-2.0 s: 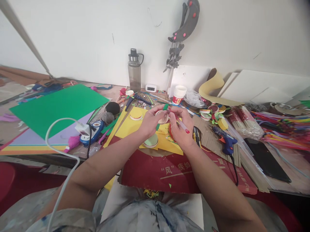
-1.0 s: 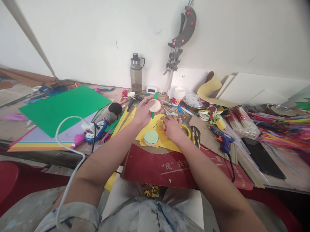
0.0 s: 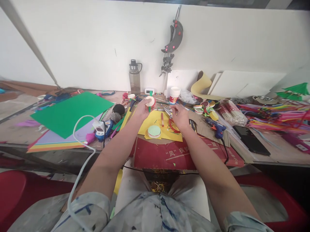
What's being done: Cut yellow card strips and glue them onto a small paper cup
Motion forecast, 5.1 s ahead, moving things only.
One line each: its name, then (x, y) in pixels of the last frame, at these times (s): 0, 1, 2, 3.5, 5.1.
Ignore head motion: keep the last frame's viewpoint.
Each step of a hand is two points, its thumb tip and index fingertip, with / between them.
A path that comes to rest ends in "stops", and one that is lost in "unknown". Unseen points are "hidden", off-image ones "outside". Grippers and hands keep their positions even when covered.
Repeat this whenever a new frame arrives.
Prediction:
small cut-down red and white paper cup with green strips: (150, 101) (152, 104) (138, 88) (157, 103) (157, 105)
blue hot glue gun: (217, 128) (217, 128) (217, 128) (217, 128) (230, 112)
left hand: (152, 99)/(151, 98) (154, 102)/(152, 100) (137, 86)/(137, 82) (159, 102)/(157, 99) (160, 103)/(157, 101)
right hand: (174, 109)/(169, 108) (182, 107)/(178, 105) (162, 116)/(160, 116) (180, 106)/(177, 106) (222, 124)/(225, 118)

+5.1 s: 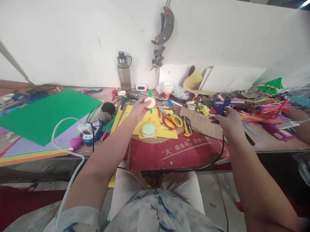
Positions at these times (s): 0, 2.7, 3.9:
blue hot glue gun: (221, 108) (181, 98) (211, 104)
right hand: (214, 119)/(217, 113) (176, 106)/(174, 107) (203, 111)/(204, 104)

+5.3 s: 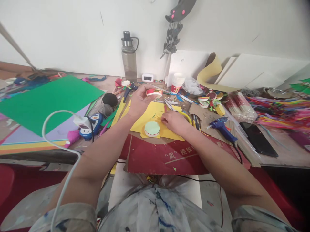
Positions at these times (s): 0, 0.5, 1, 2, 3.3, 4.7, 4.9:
small cut-down red and white paper cup with green strips: (154, 93) (154, 94) (155, 94) (158, 101) (161, 105) stops
yellow card strip: hidden hidden hidden (177, 93) (173, 101) (172, 97) (173, 96)
left hand: (159, 96)/(154, 90) (160, 96)/(155, 91) (160, 96)/(154, 92) (162, 102)/(155, 98) (165, 110)/(160, 103) (166, 105)/(158, 100) (166, 105)/(159, 100)
right hand: (164, 120)/(163, 122) (164, 119)/(162, 120) (166, 115)/(165, 115) (170, 95)/(175, 99) (170, 101)/(171, 101) (170, 99)/(170, 104) (170, 100)/(170, 104)

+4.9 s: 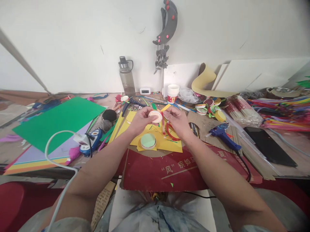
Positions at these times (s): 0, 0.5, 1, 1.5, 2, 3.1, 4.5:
small cut-down red and white paper cup with green strips: (155, 117) (155, 116) (155, 116) (154, 116) (154, 115) (151, 115) (148, 108)
yellow card strip: (165, 108) (165, 108) (165, 109) (165, 108) (164, 107) (161, 112) (156, 99)
left hand: (159, 117)/(153, 113) (158, 117)/(154, 113) (159, 117)/(153, 113) (158, 117)/(153, 112) (157, 115)/(153, 110) (155, 117)/(152, 112) (151, 108)/(146, 104)
right hand: (162, 112)/(164, 116) (161, 112)/(164, 117) (160, 113)/(163, 116) (159, 112)/(161, 115) (157, 114)/(161, 112) (160, 119)/(160, 108) (157, 129)/(160, 127)

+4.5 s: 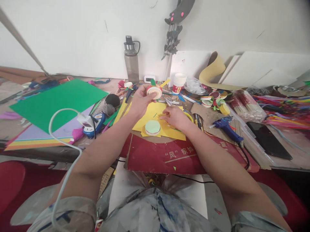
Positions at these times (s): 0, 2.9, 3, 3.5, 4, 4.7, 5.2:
small cut-down red and white paper cup with green strips: (155, 93) (161, 99) (161, 100) (158, 100) (158, 100) (158, 100) (158, 97)
blue hot glue gun: (225, 125) (201, 111) (198, 110) (194, 111) (194, 111) (194, 111) (213, 115)
yellow card strip: (164, 84) (152, 101) (152, 101) (152, 103) (152, 103) (152, 103) (150, 101)
left hand: (159, 93)/(152, 89) (155, 100)/(160, 98) (156, 101)/(160, 99) (154, 101)/(160, 101) (155, 102)/(160, 101) (155, 102)/(160, 101) (155, 98)/(158, 97)
right hand: (160, 117)/(163, 115) (189, 118)/(188, 113) (186, 118)/(187, 112) (183, 119)/(184, 115) stops

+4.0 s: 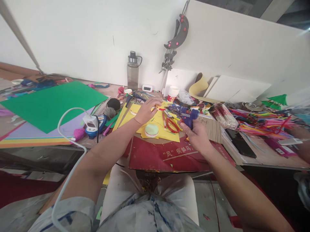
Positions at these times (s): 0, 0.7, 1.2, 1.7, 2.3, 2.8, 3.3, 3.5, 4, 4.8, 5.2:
small cut-down red and white paper cup with green strips: (158, 106) (158, 107) (159, 104) (152, 98) (152, 97) (152, 96) (153, 98) (154, 99) (155, 101) (159, 104) (162, 109)
blue hot glue gun: (188, 117) (188, 116) (202, 121) (211, 124) (205, 126) stops
yellow card strip: hidden hidden hidden hidden hidden hidden hidden hidden (161, 120) (178, 99) (170, 104)
left hand: (155, 108)/(160, 107) (155, 108)/(160, 108) (155, 105)/(158, 104) (152, 100)/(151, 97) (152, 99)/(151, 96) (152, 98)/(150, 95) (154, 101)/(152, 97) (154, 102)/(153, 98) (155, 104)/(152, 99) (159, 106)/(156, 102) (159, 110)/(161, 108)

